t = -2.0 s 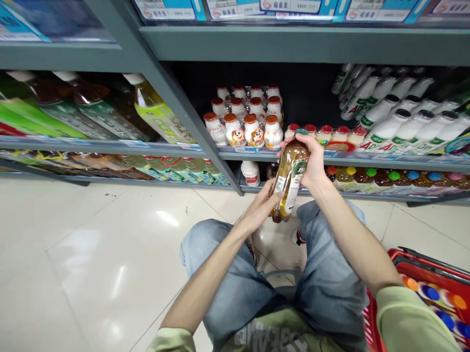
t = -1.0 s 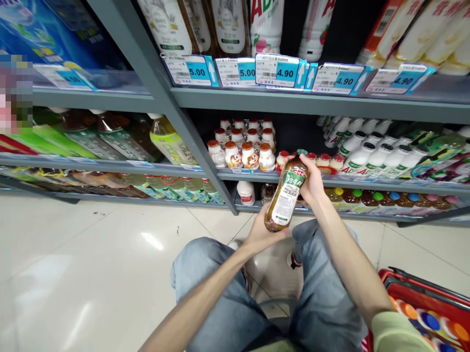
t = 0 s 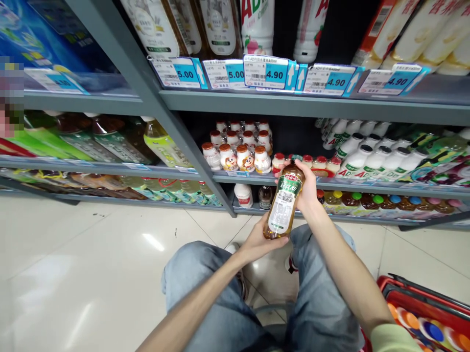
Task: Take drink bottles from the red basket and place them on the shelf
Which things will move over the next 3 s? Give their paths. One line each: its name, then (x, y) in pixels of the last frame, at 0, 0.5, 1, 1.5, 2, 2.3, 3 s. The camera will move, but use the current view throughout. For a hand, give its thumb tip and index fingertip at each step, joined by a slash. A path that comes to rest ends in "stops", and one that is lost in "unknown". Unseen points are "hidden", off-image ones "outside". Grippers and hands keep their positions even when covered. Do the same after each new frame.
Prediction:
amber tea bottle with green and white label: (284, 200) (283, 196) (276, 202) (285, 210) (286, 207) (280, 206) (276, 218)
left hand: (291, 239)/(283, 215) (293, 232)/(282, 218) (286, 238)/(277, 219) (273, 243)/(297, 235) (283, 217)/(287, 217) (274, 213)/(285, 217) (262, 215)/(289, 229)
right hand: (295, 159)/(289, 164) (293, 158)/(290, 164) (283, 161)/(279, 166) (299, 162)/(289, 167) (288, 165)/(286, 171) (282, 164)/(281, 169) (278, 170)/(277, 174)

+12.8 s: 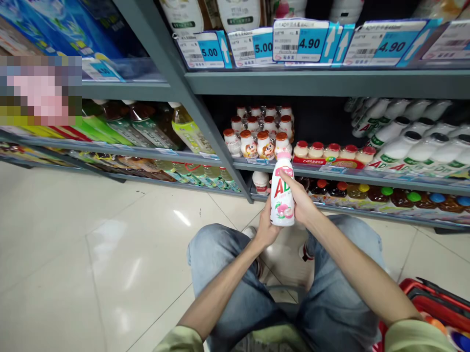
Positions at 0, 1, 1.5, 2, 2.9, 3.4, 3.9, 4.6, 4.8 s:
left hand: (288, 221)/(281, 191) (282, 223)/(281, 200) (283, 223)/(282, 201) (284, 223)/(282, 198) (288, 224)/(282, 196) (290, 225)/(284, 197) stops
right hand: (277, 170)/(276, 177) (276, 174)/(278, 179) (277, 174)/(278, 178) (276, 176)/(280, 180) (285, 168)/(279, 180) stops

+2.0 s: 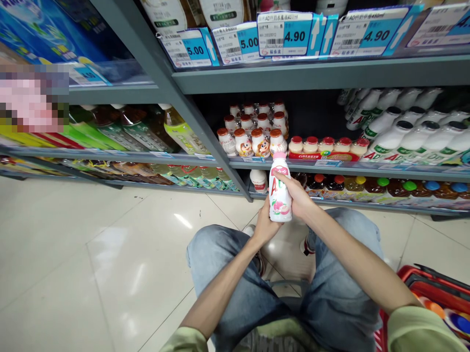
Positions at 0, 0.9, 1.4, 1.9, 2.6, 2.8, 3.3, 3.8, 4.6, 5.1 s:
white AD calcium milk bottle with pink cap: (280, 190) (280, 191) (282, 191) (281, 190) (282, 191) (281, 191) (282, 190) (281, 191) (280, 180) (284, 194)
left hand: (282, 219)/(280, 195) (287, 220)/(279, 192) (288, 220)/(281, 193) (285, 221)/(280, 196) (285, 221)/(280, 196) (285, 221)/(280, 196) (285, 221)/(280, 196) (285, 221)/(281, 196) (295, 216)/(271, 185) (278, 231)/(295, 223)
right hand: (272, 173)/(276, 176) (280, 164)/(275, 177) (285, 162)/(276, 177) (283, 164)/(275, 178) (283, 165)/(276, 177) (284, 165)/(276, 178) (283, 165)/(276, 178) (283, 165)/(277, 178) (284, 167)/(283, 166) (285, 164)/(281, 169)

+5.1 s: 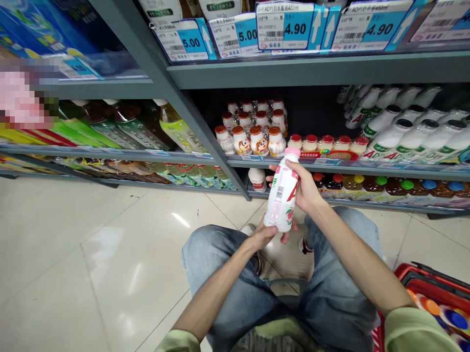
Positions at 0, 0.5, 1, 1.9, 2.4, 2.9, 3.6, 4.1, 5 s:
left hand: (277, 230)/(294, 222) (275, 208)/(297, 217) (274, 207)/(297, 216) (274, 208)/(297, 219) (273, 208)/(296, 219) (275, 209)/(297, 212) (275, 208)/(296, 216) (292, 215)/(295, 215) (298, 220)/(297, 215)
right hand: (284, 162)/(280, 167) (290, 160)/(282, 166) (287, 162)/(280, 169) (287, 162)/(281, 169) (287, 163)/(281, 169) (287, 161)/(280, 169) (287, 162)/(279, 171) (273, 172)/(275, 174) (269, 179)/(270, 182)

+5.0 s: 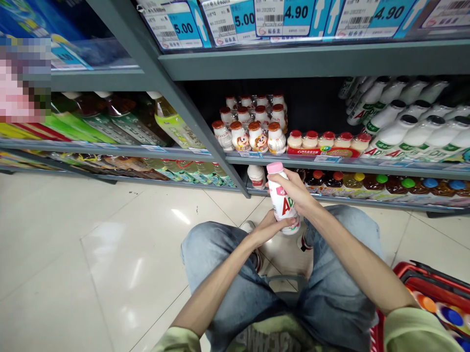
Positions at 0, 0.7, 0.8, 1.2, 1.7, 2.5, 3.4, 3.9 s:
left hand: (297, 219)/(296, 214) (298, 220)/(297, 213) (298, 220)/(297, 214) (297, 219)/(296, 215) (297, 219)/(295, 218) (298, 219)/(294, 218) (282, 208)/(282, 200) (280, 208)/(285, 200)
right hand: (268, 177)/(269, 179) (269, 177)/(272, 180) (269, 177)/(271, 180) (269, 176)/(269, 178) (271, 173)/(273, 178) (273, 173)/(273, 175) (290, 160)/(286, 165) (291, 159)/(286, 167)

